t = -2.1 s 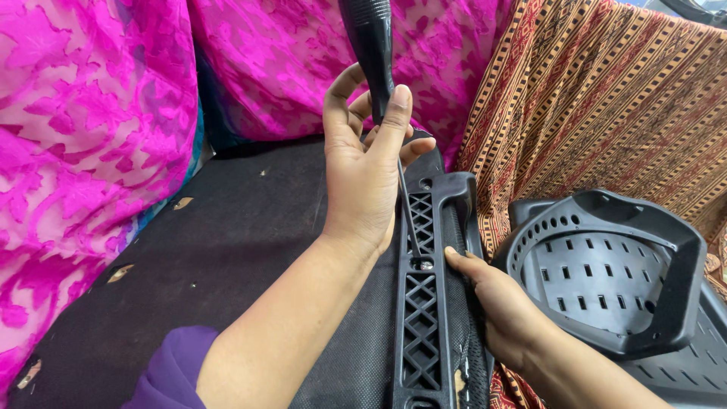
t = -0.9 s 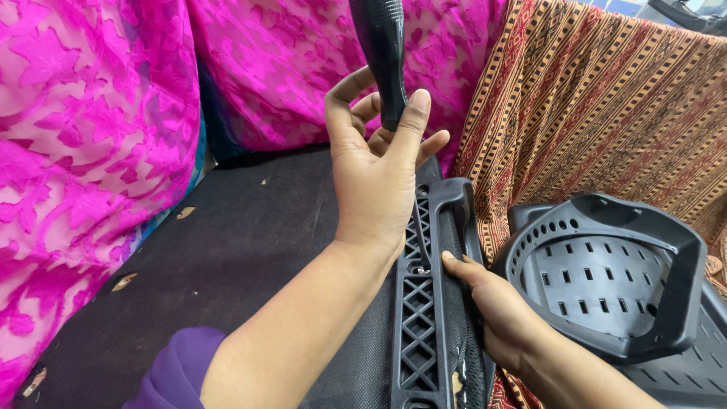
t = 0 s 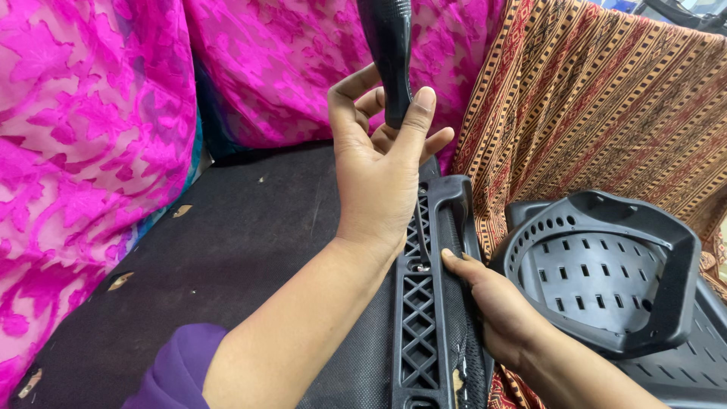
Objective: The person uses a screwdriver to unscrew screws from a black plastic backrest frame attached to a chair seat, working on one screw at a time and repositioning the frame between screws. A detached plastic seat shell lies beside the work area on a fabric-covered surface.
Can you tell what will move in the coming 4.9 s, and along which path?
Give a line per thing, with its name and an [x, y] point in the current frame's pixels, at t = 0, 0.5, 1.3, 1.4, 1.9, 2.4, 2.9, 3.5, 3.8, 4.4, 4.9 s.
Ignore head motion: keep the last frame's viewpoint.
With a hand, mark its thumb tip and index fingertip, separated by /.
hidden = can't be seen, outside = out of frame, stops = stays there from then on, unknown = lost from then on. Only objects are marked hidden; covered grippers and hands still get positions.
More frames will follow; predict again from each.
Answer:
black-handled screwdriver: [398, 105] [415, 95] [422, 101] [423, 101] [474, 90] [455, 84] [442, 100] [425, 216] [423, 228] [406, 232] [396, 231]
left hand: [429, 97]/[385, 70] [434, 95]/[413, 75] [425, 48]/[420, 132] [422, 54]/[405, 136] [535, 104]/[516, 71] [479, 93]/[471, 81] [478, 100]/[473, 102] [436, 232]/[426, 199] [442, 248]/[428, 230] [430, 269]/[417, 248] [423, 275]/[404, 248]
right hand: [446, 254]/[428, 263] [447, 254]/[426, 263] [445, 255]/[423, 270] [445, 255]/[424, 270] [446, 255]/[423, 273] [445, 255]/[423, 272] [443, 248]/[417, 269] [419, 262]/[425, 271] [422, 255]/[418, 259] [470, 243]/[428, 288] [461, 263]/[441, 297]

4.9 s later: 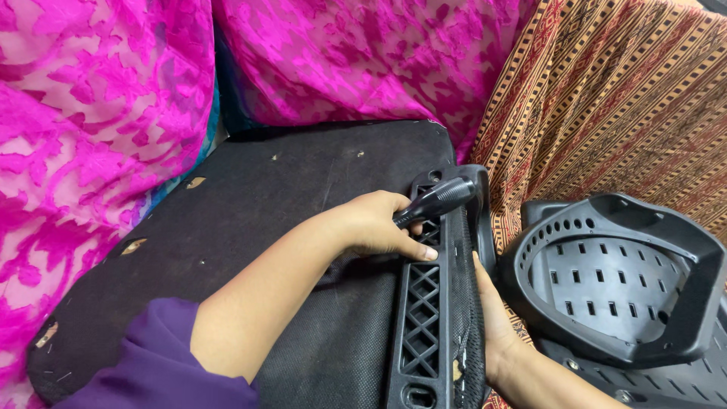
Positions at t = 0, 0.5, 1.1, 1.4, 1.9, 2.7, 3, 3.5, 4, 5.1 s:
black-handled screwdriver: [407, 216] [409, 201] [401, 198] [399, 202] [420, 194] [435, 179] [438, 167] [436, 174] [432, 178] [520, 272]
black plastic frame with lattice bar: [426, 286] [428, 276] [426, 274] [429, 274] [422, 278] [422, 276] [423, 266] [414, 271] [421, 272] [405, 217]
black padded chair seat: [261, 250] [273, 254] [273, 248] [273, 247] [268, 247] [273, 241] [274, 233] [268, 232] [277, 232] [305, 258]
left hand: [430, 262]/[414, 234] [436, 249]/[411, 220] [438, 245]/[396, 243] [436, 246]/[402, 245] [462, 216]/[405, 211] [465, 217]/[407, 180] [470, 206]/[411, 169] [467, 213]/[406, 170] [481, 218]/[416, 167] [499, 295]/[491, 296]
right hand: [471, 255]/[448, 287] [473, 245]/[446, 266] [471, 257]/[441, 275] [482, 273]/[483, 253] [472, 318]/[486, 314] [454, 322]/[473, 306] [450, 314]/[444, 293] [440, 314]/[468, 294] [450, 303]/[460, 298] [493, 296]/[482, 289]

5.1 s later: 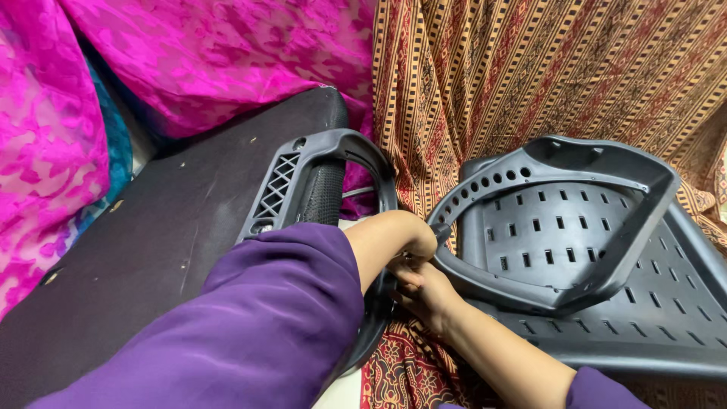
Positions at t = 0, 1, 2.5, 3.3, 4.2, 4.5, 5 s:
black-handled screwdriver: [437, 235] [407, 232] hidden hidden [369, 259] [373, 255] [378, 249]
black plastic frame with lattice bar: [298, 207] [307, 211] [297, 199] [283, 174] [292, 196] [297, 204] [301, 212]
black padded chair seat: [182, 267] [187, 263] [177, 259] [166, 249] [174, 256] [188, 256] [188, 256]
left hand: [417, 264]/[415, 266] [418, 244]/[415, 250] [384, 233]/[379, 231] [378, 202]/[373, 197] [381, 224]/[377, 217] [386, 232]/[381, 224] [387, 233]/[383, 221]
right hand: [407, 266]/[398, 261] [432, 292]/[423, 271] [425, 303]/[415, 287] [363, 325]/[372, 289] [411, 307]/[434, 275] [410, 321]/[423, 290] [443, 332]/[431, 304]

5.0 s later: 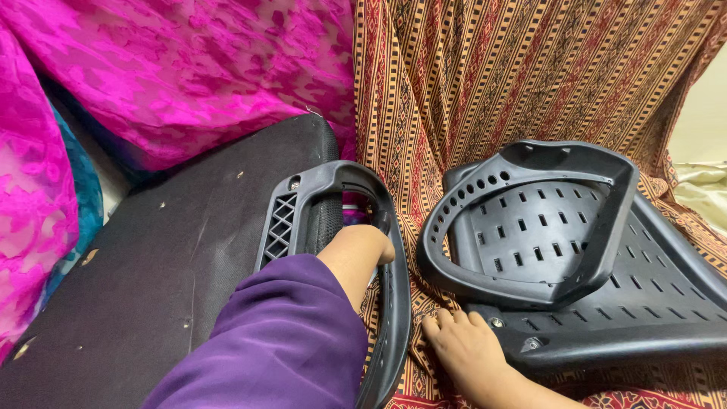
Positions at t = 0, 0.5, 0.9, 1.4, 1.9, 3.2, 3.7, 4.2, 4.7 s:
black-handled screwdriver: [375, 270] [376, 269] [378, 267] [378, 269] [389, 232] [386, 203] [381, 180] [365, 163] [366, 172]
black plastic frame with lattice bar: [294, 239] [295, 238] [295, 237] [295, 239] [299, 239] [297, 242] [265, 196] [262, 180] [271, 193]
black padded chair seat: [182, 300] [182, 300] [182, 300] [182, 300] [182, 300] [188, 301] [141, 275] [134, 262] [139, 272]
left hand: [384, 253]/[376, 241] [384, 254]/[380, 242] [383, 253]/[378, 238] [395, 247]/[381, 244] [407, 220]/[387, 233] [402, 206]/[389, 221] [387, 215]/[374, 223] [370, 217]/[357, 220] [366, 223]/[353, 220]
right hand: [449, 349]/[435, 322] [473, 342]/[470, 338] [470, 343]/[470, 339] [471, 342]/[470, 332] [460, 274]/[454, 283] [360, 279]/[328, 293] [325, 277]/[280, 297] [367, 270]/[367, 248] [379, 269]/[399, 250]

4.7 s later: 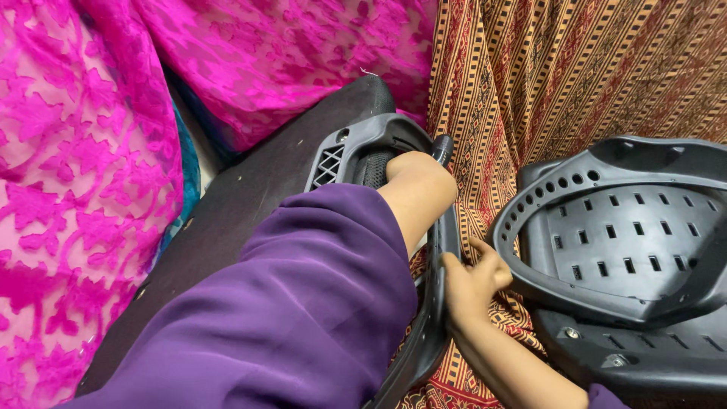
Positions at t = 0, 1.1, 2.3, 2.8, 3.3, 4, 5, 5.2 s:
black-handled screwdriver: [440, 156] [406, 85] [261, 336] [271, 376] [261, 363] [241, 374] [250, 366] [239, 369]
black plastic frame with lattice bar: [345, 173] [351, 258] [395, 246] [391, 241] [405, 252] [397, 250] stops
black padded chair seat: [233, 233] [268, 271] [230, 245] [213, 251] [194, 275] [151, 308] stops
silver screw: hidden [439, 111] hidden hidden hidden hidden hidden [274, 403]
left hand: [436, 207]/[422, 205] [416, 115]/[419, 130] [268, 387]/[296, 343] outside/[279, 374] outside/[298, 360] outside/[273, 371] outside/[308, 368] outside/[297, 363]
right hand: [445, 256]/[468, 239] [458, 300]/[422, 315] [445, 305]/[425, 312] [463, 302]/[426, 317] [445, 312]/[427, 323] [431, 308]/[414, 321] [440, 301]/[417, 311] [441, 302]/[418, 310]

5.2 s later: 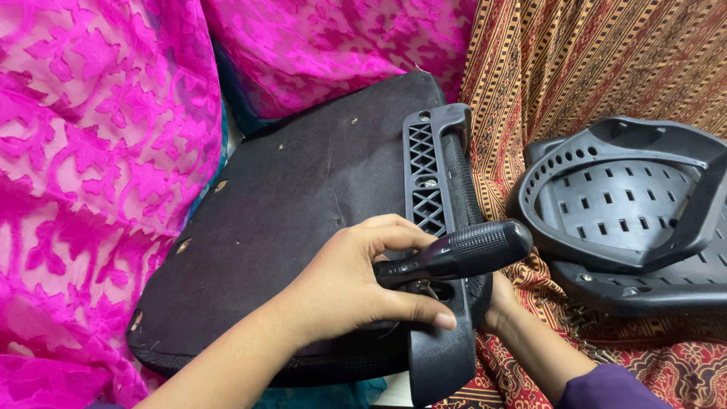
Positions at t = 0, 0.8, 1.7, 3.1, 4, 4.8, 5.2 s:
silver screw: [436, 292] [439, 295] hidden hidden hidden [445, 276] hidden
left hand: [444, 314]/[446, 264] [425, 297]/[444, 257] [438, 313]/[449, 285] [437, 305]/[451, 281] [439, 318]/[450, 274] [461, 295]/[429, 262] [433, 304]/[436, 283]
right hand: [472, 252]/[451, 261] [472, 251]/[451, 258] [458, 267]/[451, 272] [458, 267]/[454, 272] [461, 260]/[449, 267] [476, 256]/[451, 263] [475, 256]/[454, 266]

